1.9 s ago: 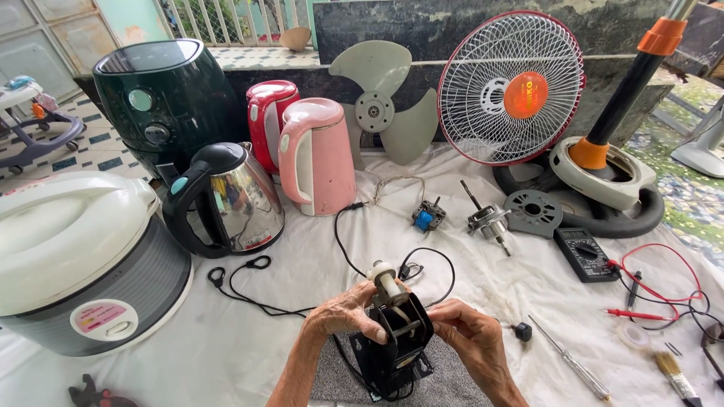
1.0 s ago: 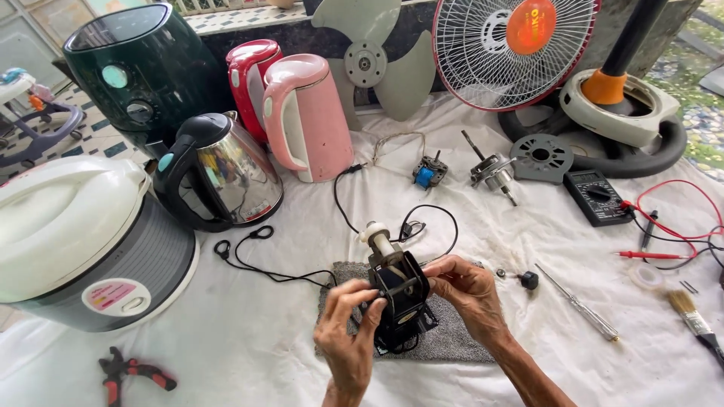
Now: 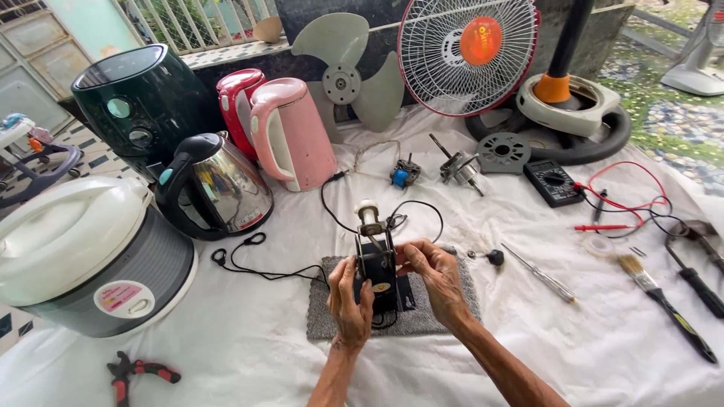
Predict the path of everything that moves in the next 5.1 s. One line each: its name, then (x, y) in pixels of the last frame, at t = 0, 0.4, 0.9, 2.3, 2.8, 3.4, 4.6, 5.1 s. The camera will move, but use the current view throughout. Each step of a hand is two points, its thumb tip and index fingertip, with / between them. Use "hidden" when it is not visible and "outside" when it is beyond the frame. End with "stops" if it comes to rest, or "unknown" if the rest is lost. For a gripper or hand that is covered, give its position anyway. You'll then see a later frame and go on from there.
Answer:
left hand: (365, 280)/(352, 260) (369, 283)/(356, 262) (368, 283)/(356, 262) (367, 283)/(357, 259) (364, 281)/(355, 258) (364, 283)/(355, 262) (353, 294)/(360, 289) unknown
right hand: (407, 248)/(395, 251) (471, 249)/(468, 247) (471, 250)/(471, 245) (396, 248)/(396, 253) (399, 251)/(398, 251) (403, 245)/(402, 259) (392, 403)/(374, 392) (459, 356)/(448, 340)

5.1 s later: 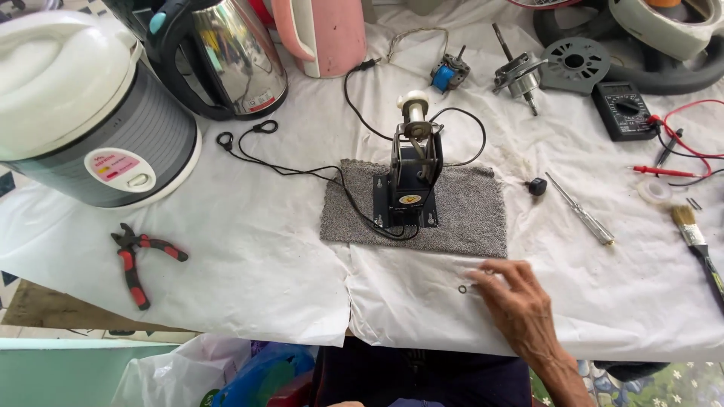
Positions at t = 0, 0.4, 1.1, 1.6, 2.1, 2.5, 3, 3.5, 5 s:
right hand: (476, 288)/(468, 272) (466, 291)/(466, 292) (448, 170)/(451, 169) (447, 173)/(448, 170) (447, 178)/(449, 174) (443, 175)/(446, 168) (442, 179)/(439, 170) (449, 178)/(444, 166) (447, 188)/(447, 172)

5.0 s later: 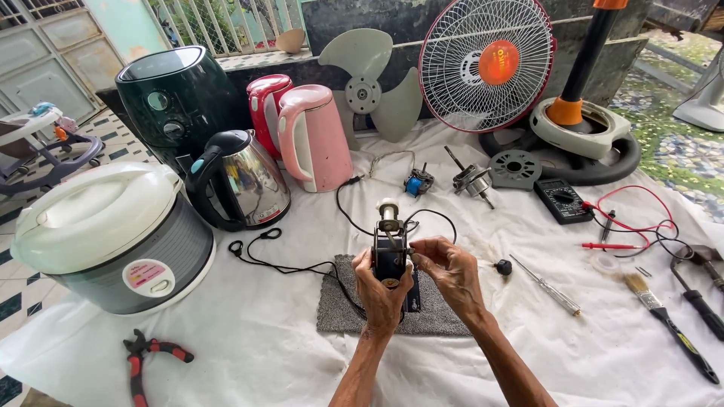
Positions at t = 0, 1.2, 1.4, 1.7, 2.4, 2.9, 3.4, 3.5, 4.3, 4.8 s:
right hand: (413, 259)/(412, 247) (413, 236)/(416, 268) (421, 238)/(414, 249) (413, 250)/(414, 246) (417, 243)/(412, 254) (414, 251)/(413, 252) (411, 243)/(416, 265) (412, 250)/(412, 258) (411, 253)/(411, 256) (409, 246)/(415, 264)

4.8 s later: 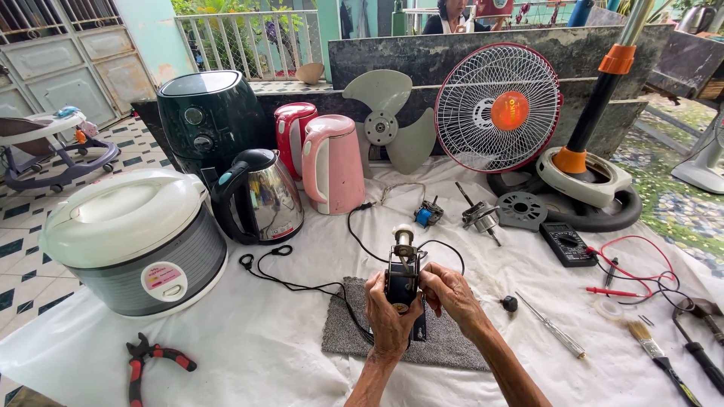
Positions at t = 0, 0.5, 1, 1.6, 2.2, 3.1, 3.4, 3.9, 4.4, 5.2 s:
left hand: (420, 291)/(384, 276) (422, 292)/(384, 275) (422, 290)/(385, 275) (421, 291)/(385, 276) (422, 293)/(387, 273) (421, 293)/(385, 272) (421, 293)/(385, 273) (401, 293)/(389, 276) (393, 276)/(389, 280) (394, 278)/(389, 275)
right hand: (422, 272)/(427, 290) (421, 280)/(422, 279) (426, 279)/(424, 281) (424, 284)/(426, 276) (425, 281)/(426, 287) (425, 284)/(422, 276) (421, 281)/(425, 281) (425, 282)/(426, 284) (425, 278)/(422, 284) (423, 289)/(426, 275)

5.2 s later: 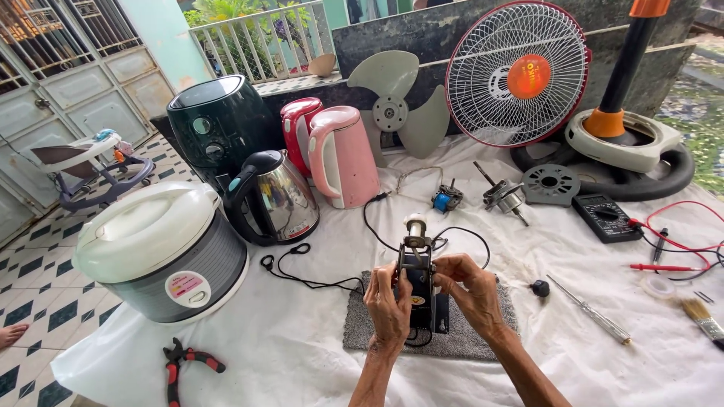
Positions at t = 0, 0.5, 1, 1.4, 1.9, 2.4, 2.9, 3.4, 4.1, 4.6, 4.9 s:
left hand: (403, 270)/(398, 267) (404, 270)/(399, 266) (375, 268)/(382, 266) (379, 267)/(383, 273) (377, 270)/(378, 275) (393, 260)/(388, 267) (392, 259)/(391, 261) (388, 257)/(389, 260) stops
right hand: (435, 279)/(437, 264) (436, 271)/(437, 269) (449, 263)/(441, 256) (457, 266)/(453, 264) (449, 276)/(442, 272) (444, 292)/(442, 287) (444, 289)/(441, 285) (440, 294)/(434, 276) (440, 290)/(437, 273) (440, 291)/(436, 275) (445, 295)/(442, 276)

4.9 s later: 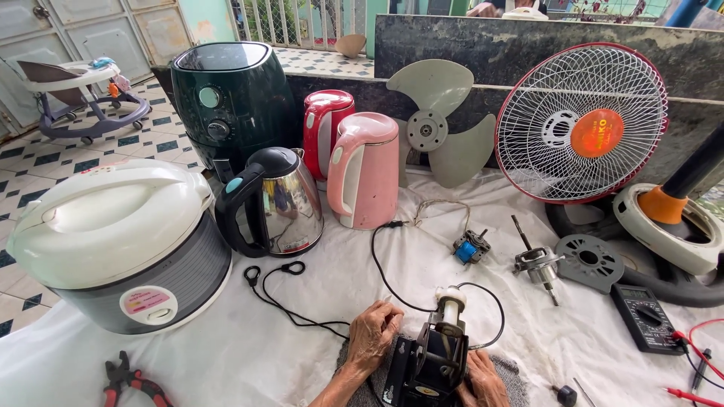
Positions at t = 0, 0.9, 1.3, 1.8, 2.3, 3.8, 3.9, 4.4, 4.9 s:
right hand: (452, 371)/(452, 345) (450, 371)/(449, 348) (451, 369)/(449, 362) (452, 370)/(450, 361) (452, 371)/(452, 348) (447, 376)/(450, 350) stops

